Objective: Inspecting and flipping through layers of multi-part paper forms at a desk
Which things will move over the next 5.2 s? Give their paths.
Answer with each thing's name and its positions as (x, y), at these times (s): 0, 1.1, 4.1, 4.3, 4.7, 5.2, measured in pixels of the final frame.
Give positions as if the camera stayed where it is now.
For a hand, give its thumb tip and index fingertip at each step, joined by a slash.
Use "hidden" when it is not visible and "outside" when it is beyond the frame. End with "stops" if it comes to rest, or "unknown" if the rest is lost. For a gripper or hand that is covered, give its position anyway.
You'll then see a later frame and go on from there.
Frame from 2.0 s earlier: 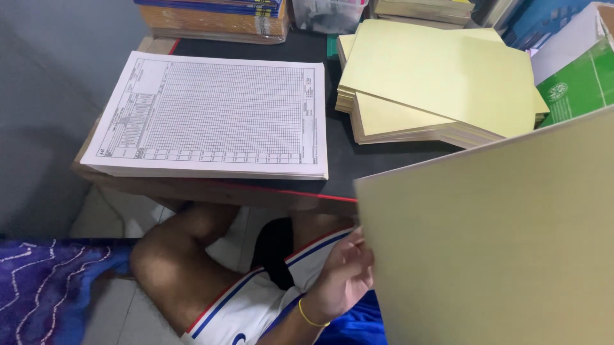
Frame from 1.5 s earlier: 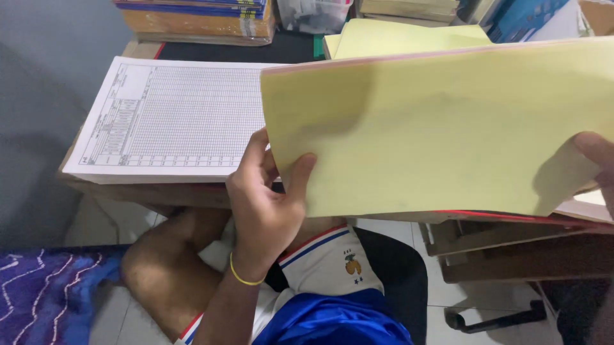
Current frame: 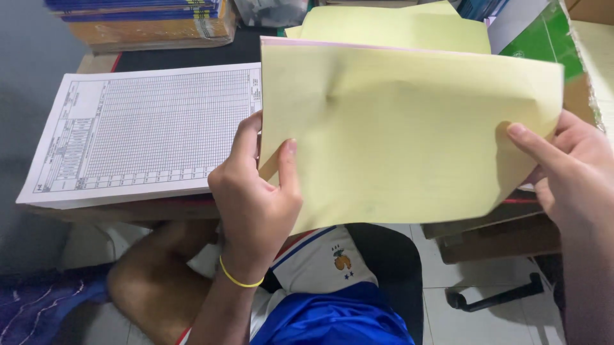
bundle of yellow-backed sheets: (403, 137) (432, 101) (391, 60) (395, 66) stops
left hand: (286, 142)/(273, 118) (332, 156)/(318, 133) (294, 53)/(291, 27) (294, 55)/(289, 32) (293, 48)/(286, 46) (292, 57)/(282, 39)
right hand: (512, 131)/(514, 108) (530, 141)/(556, 121) unknown

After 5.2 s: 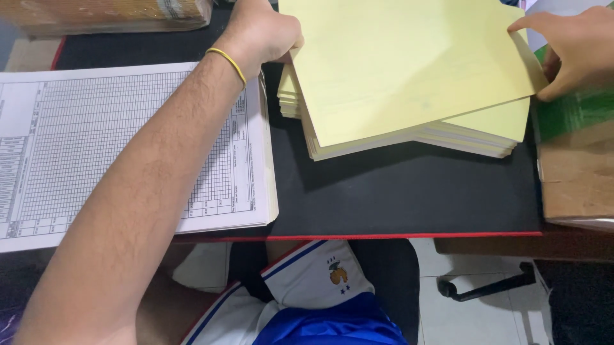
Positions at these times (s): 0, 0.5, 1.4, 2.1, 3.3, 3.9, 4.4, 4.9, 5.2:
left hand: (288, 51)/(276, 28) (287, 47)/(279, 30) (225, 108)/(247, 85) (207, 262)/(177, 241) (164, 209)/(166, 202) (108, 202)/(125, 207) (102, 199)/(114, 205) (99, 191)/(108, 204) (98, 191)/(109, 205)
right hand: (540, 99)/(513, 24) (498, 109)/(466, 43) (447, 134)/(442, 93) (311, 198)/(303, 182) (255, 213)/(257, 177) (201, 185)/(192, 147) (215, 214)/(205, 155) (239, 232)/(229, 153) (228, 177)/(236, 118)

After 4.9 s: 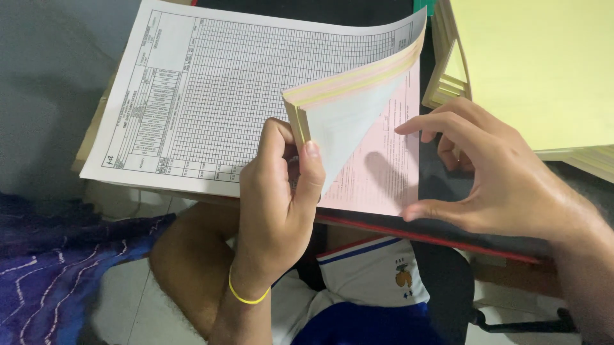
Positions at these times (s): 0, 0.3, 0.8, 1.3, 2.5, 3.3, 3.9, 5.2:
left hand: (313, 147)/(303, 163) (313, 146)/(303, 163) (315, 148)/(307, 164) (313, 147)/(306, 163) (432, 211)/(371, 132) (342, 127)/(328, 100) (379, 177)/(369, 117) (345, 136)/(335, 143)
right hand: (405, 221)/(403, 133) (405, 159)/(438, 96) (431, 138)/(396, 124) (425, 156)/(410, 137) (435, 163)/(393, 113) (426, 169)/(395, 118) (415, 161)/(392, 113) (416, 171)/(395, 116)

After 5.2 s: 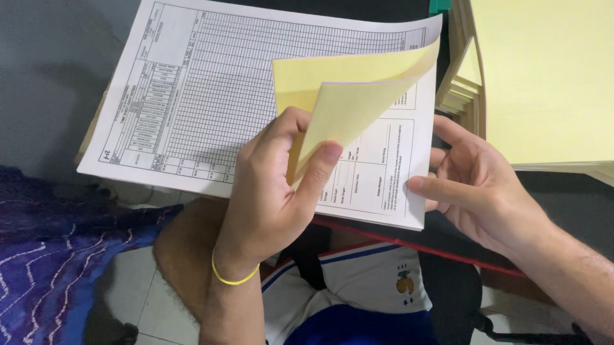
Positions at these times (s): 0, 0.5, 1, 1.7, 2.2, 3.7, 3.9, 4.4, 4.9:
left hand: (334, 146)/(326, 151) (336, 142)/(320, 155) (307, 132)/(314, 79) (310, 147)/(296, 77) (332, 188)/(333, 93) (369, 190)/(347, 101) (310, 195)/(338, 93) (366, 182)/(360, 134) (324, 169)/(329, 92)
right hand: (413, 184)/(396, 122) (411, 183)/(394, 123) (412, 182)/(395, 116) (407, 184)/(395, 118) (409, 182)/(395, 121) (409, 167)/(393, 170) (419, 174)/(399, 169) (415, 168)/(404, 177) (430, 159)/(399, 167)

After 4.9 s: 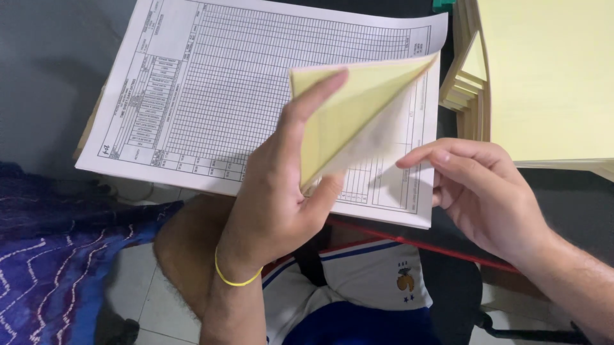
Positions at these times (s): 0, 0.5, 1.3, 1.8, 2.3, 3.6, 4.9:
left hand: (328, 165)/(335, 86) (389, 208)/(375, 121) (372, 193)/(363, 109) (319, 194)/(346, 105) (339, 159)/(386, 143) (344, 185)/(370, 117) (329, 147)/(370, 115)
right hand: (436, 156)/(404, 164) (420, 181)/(433, 85) (423, 186)/(451, 70) (423, 176)/(446, 73) (425, 176)/(447, 73) (437, 178)/(444, 76) (433, 188)/(444, 71)

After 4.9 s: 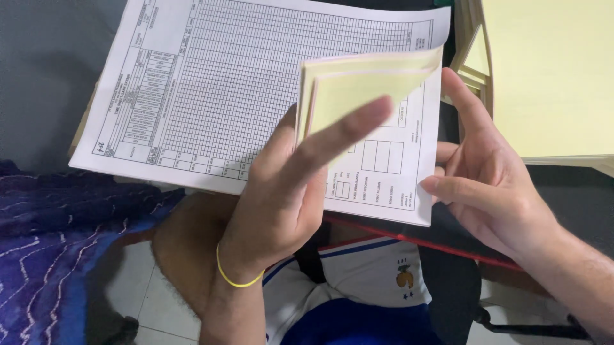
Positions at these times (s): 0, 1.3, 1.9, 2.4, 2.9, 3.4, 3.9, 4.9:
left hand: (325, 146)/(366, 114) (353, 155)/(368, 130) (326, 137)/(359, 118) (387, 188)/(356, 126) (317, 136)/(274, 75) (377, 177)/(360, 108) (331, 139)/(387, 121) (317, 196)/(370, 108)
right hand: (430, 187)/(442, 68) (422, 184)/(446, 72) (412, 178)/(436, 88) (410, 160)/(394, 159) (417, 164)/(397, 159) (422, 161)/(421, 182) (409, 184)/(410, 90) (428, 182)/(458, 64)

